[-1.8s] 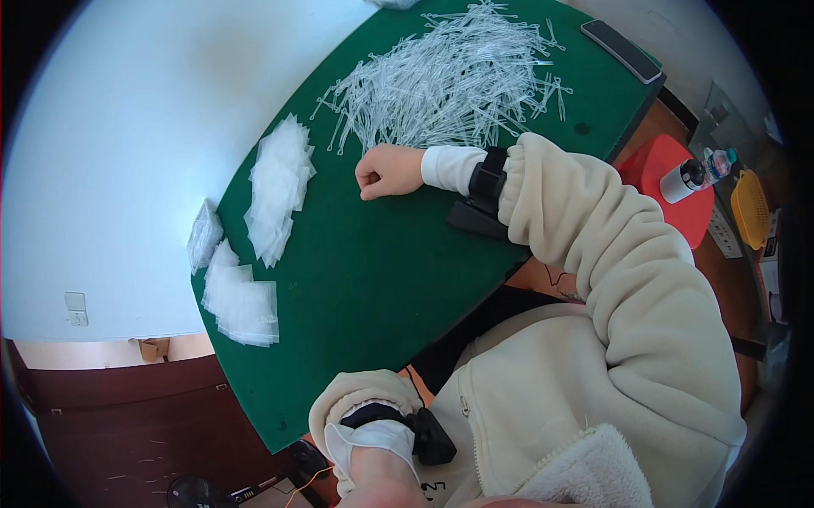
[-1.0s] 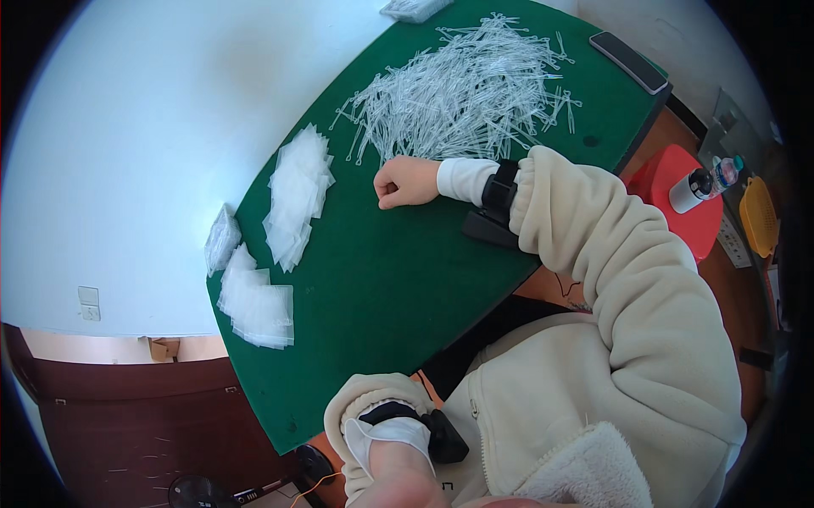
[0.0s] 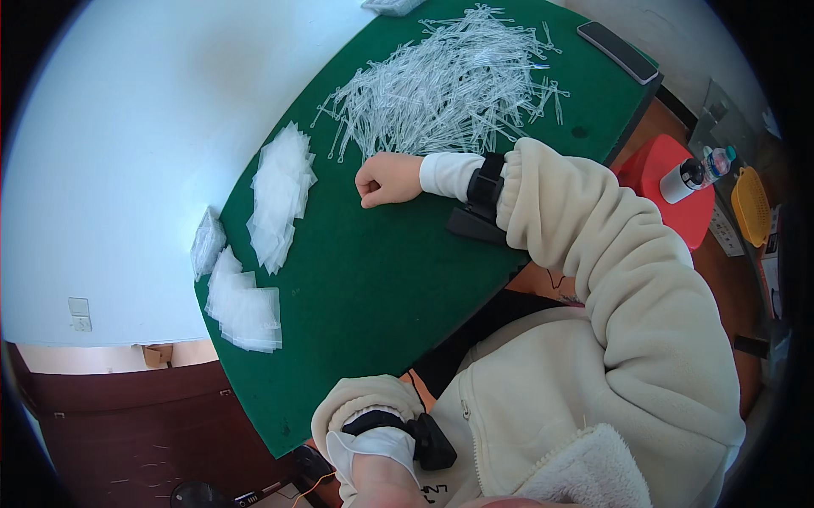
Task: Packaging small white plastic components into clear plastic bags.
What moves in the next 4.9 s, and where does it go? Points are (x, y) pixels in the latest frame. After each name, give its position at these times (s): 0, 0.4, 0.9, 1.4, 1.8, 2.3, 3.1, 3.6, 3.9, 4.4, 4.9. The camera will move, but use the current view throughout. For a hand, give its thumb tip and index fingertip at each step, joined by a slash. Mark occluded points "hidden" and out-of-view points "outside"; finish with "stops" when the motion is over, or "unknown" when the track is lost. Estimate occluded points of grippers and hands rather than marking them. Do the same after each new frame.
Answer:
bunch of white plastic sticks: hidden hidden hidden hidden hidden hidden (383, 172) (355, 172) (350, 198) (326, 201) hidden
left hand: outside outside outside outside outside outside (580, 475)/outside (337, 178)/(308, 158) (340, 195)/(347, 183) (320, 197)/(339, 189) (242, 279)/(233, 260)
right hand: (366, 204)/(374, 197) (367, 205)/(374, 198) (366, 205)/(374, 198) (366, 204)/(374, 197) (371, 198)/(370, 188) (401, 146)/(393, 128) (389, 160)/(389, 161) (361, 162)/(361, 163) (364, 201)/(366, 199) (399, 140)/(392, 117) (400, 141)/(397, 137)

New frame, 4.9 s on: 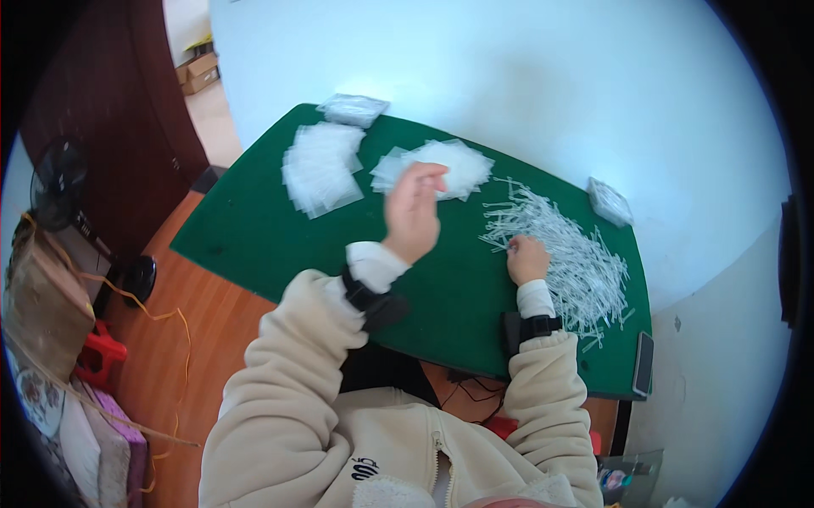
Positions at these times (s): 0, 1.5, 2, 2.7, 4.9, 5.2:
bunch of white plastic sticks: hidden hidden hidden (456, 221) (472, 239) (472, 241)
left hand: (429, 180)/(440, 168) (401, 260)/(384, 97) (473, 176)/(474, 128) (459, 221)/(469, 227) (466, 230)/(475, 237) (471, 243)/(479, 253)
right hand: (512, 250)/(514, 246) (510, 246)/(510, 242) (505, 246)/(506, 247) (499, 247)/(498, 248) (483, 250)/(483, 247) (497, 235)/(498, 230)

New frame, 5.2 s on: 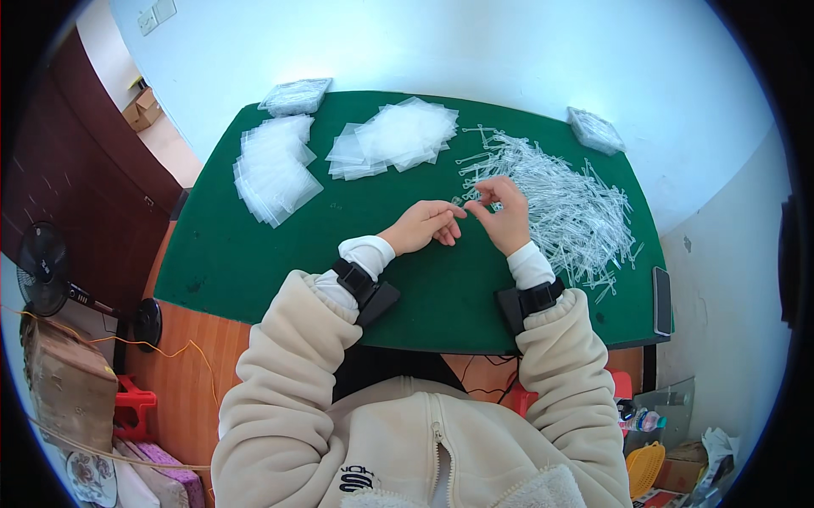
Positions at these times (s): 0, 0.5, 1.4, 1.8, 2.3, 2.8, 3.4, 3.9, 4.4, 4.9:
bunch of white plastic sticks: (453, 210) (456, 212) (448, 204) (435, 195) (441, 203) (449, 210) (455, 214) (448, 205) (420, 179) (433, 179)
white plastic looped stick: hidden hidden hidden hidden hidden hidden hidden (494, 209) (458, 207) (454, 178)
left hand: (452, 212)/(464, 220) (455, 213)/(468, 225) (449, 210)/(459, 217) (438, 197)/(450, 202) (447, 206)/(458, 215) (451, 213)/(459, 225) (454, 220)/(463, 231) (448, 209)/(457, 219) (424, 183)/(436, 187) (436, 184)/(452, 187)
right hand: (479, 198)/(479, 193) (474, 201)/(471, 194) (489, 217)/(487, 212) (481, 203)/(482, 200) (467, 211)/(463, 205) (466, 221)/(465, 206) (464, 216)/(462, 191) (505, 207)/(506, 200) (475, 214)/(476, 213) (467, 199)/(462, 205)

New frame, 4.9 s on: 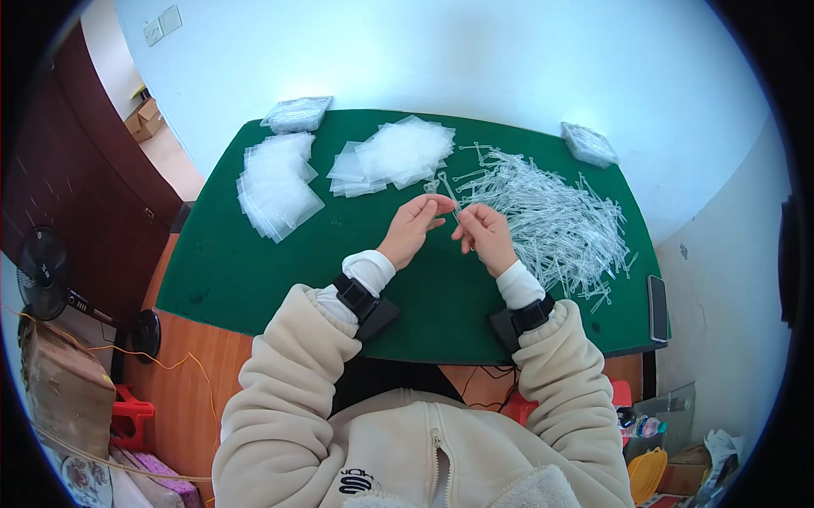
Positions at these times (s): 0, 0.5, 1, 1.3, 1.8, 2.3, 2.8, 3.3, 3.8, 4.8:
bunch of white plastic sticks: (430, 196) (437, 201) (446, 209) (454, 224) (451, 225) (451, 223) (439, 211) (420, 197) (441, 217) (451, 223)
white plastic looped stick: (450, 194) (445, 211) hidden hidden hidden hidden hidden hidden hidden hidden
left hand: (433, 200)/(448, 203) (440, 203)/(455, 206) (445, 215)/(456, 217) (453, 234)/(460, 237) (452, 237)/(457, 241) (450, 234)/(456, 239) (443, 221)/(449, 229) (423, 202)/(431, 210) (439, 221)/(444, 232) (450, 230)/(457, 241)
right hand: (463, 214)/(458, 220) (451, 224)/(445, 230) (463, 219)/(467, 205) (463, 221)/(464, 211) (461, 222)/(459, 216) (462, 219)/(461, 213) (469, 217)/(472, 215) (474, 243)/(480, 243) (456, 233)/(459, 231) (462, 223)/(467, 215)

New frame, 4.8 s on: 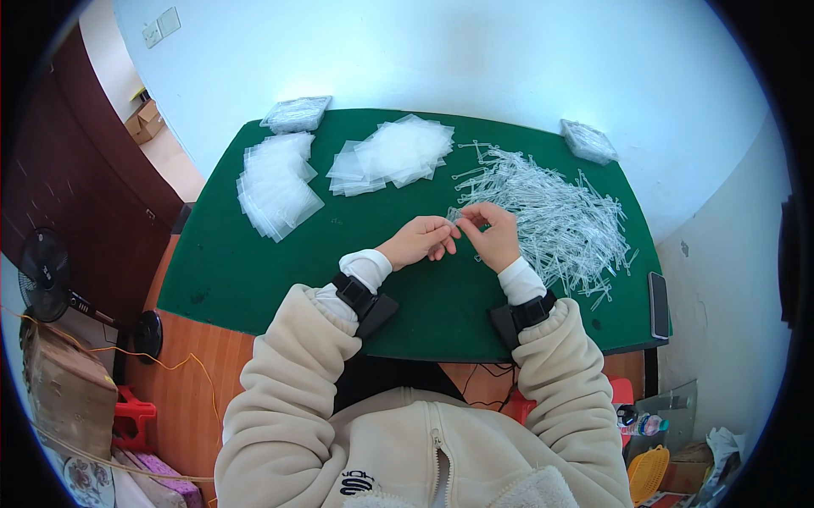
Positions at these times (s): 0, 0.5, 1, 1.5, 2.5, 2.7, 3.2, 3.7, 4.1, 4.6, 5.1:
bunch of white plastic sticks: (450, 221) (429, 201) (422, 196) (411, 189) (450, 221) (450, 220) (451, 222) (451, 221) (452, 222) (452, 229) (449, 222)
white plastic looped stick: hidden (471, 227) (461, 236) (442, 224) hidden hidden hidden hidden hidden hidden hidden
left hand: (449, 228)/(457, 239) (434, 209)/(443, 218) (422, 201)/(431, 208) (413, 195)/(420, 199) (447, 227)/(453, 238) stops
right hand: (461, 222)/(466, 213) (477, 220)/(484, 213) (475, 242)/(481, 241) (465, 225)/(464, 222) (463, 221)/(468, 210) (461, 221)/(465, 211) (460, 224)/(464, 215) (458, 226)/(465, 220) (460, 226)/(457, 212) (458, 231)/(453, 224) (489, 256)/(483, 249)

